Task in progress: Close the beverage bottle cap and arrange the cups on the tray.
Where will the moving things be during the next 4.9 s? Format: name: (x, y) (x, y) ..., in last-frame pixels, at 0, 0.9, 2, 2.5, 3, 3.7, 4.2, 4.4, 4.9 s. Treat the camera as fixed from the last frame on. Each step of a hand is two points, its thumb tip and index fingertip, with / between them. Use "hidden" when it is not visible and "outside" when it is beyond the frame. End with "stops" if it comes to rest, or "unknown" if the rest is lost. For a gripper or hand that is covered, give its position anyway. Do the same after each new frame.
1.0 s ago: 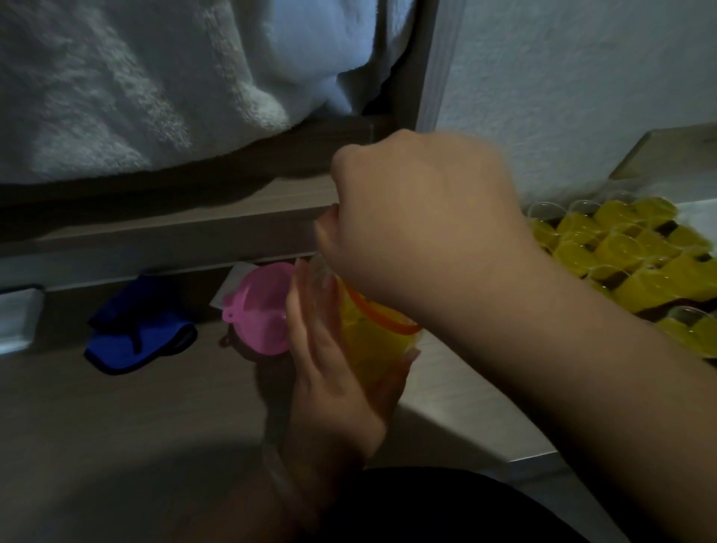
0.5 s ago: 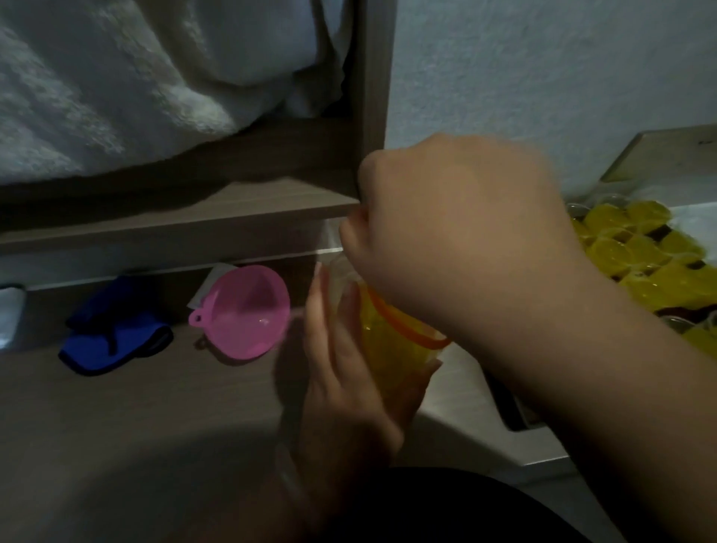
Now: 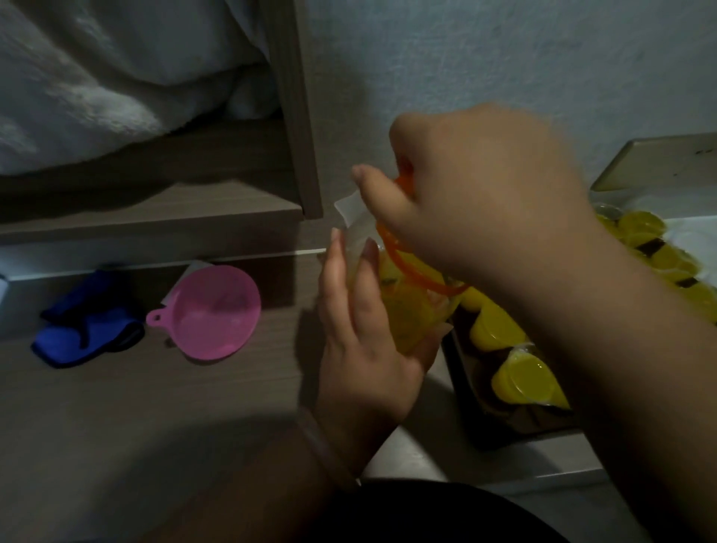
orange juice bottle with orange cap: (403, 287) (398, 289) (371, 297) stops
left hand: (443, 314)/(365, 246) (422, 359)/(383, 299) (486, 360)/(461, 316) (482, 365)/(459, 317) (474, 360)/(455, 315) (484, 354)/(464, 310) (496, 354)/(476, 309) (502, 353)/(486, 308) (497, 356)/(476, 316)
right hand: (348, 154)/(403, 170) (478, 163)/(467, 137) (648, 287)/(630, 255) (673, 288)/(650, 263) outside/(710, 240) outside outside outside outside

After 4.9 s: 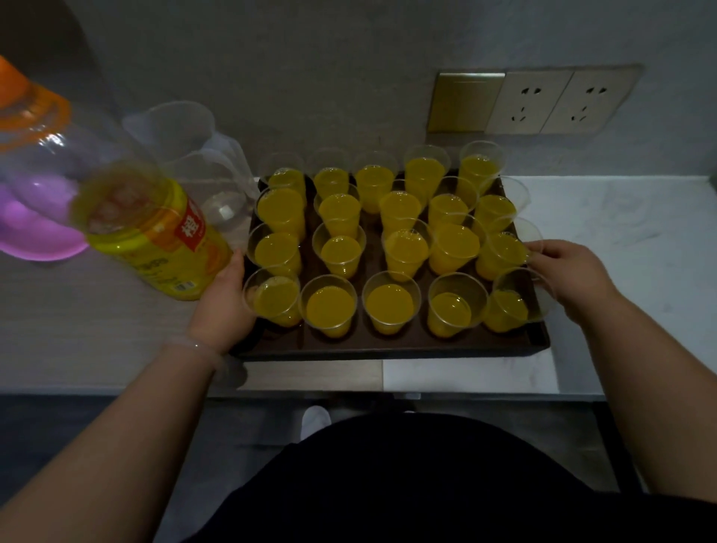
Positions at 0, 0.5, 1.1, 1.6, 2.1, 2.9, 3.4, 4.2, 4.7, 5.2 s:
dark brown tray with cups of juice: (384, 261) (383, 260) (384, 260) (385, 260) (390, 260) (437, 262) (468, 258) (535, 269) (547, 263) (549, 264)
left hand: (272, 283)/(260, 244) (276, 287)/(264, 244) (275, 284)/(258, 240) (274, 281)/(257, 239) (268, 280)/(257, 241) (310, 275)/(308, 239) (343, 268)/(342, 235) (428, 282)/(426, 248) (449, 275)/(463, 245) (453, 272)/(454, 239)
right hand: (511, 249)/(507, 251) (504, 272)/(505, 252) (504, 268)/(494, 261) (507, 267)/(495, 258) (508, 266)/(496, 258) (572, 277)/(553, 264) (612, 276)/(589, 265) (692, 289)/(666, 281) (702, 270)/(671, 269) (706, 268)/(666, 259)

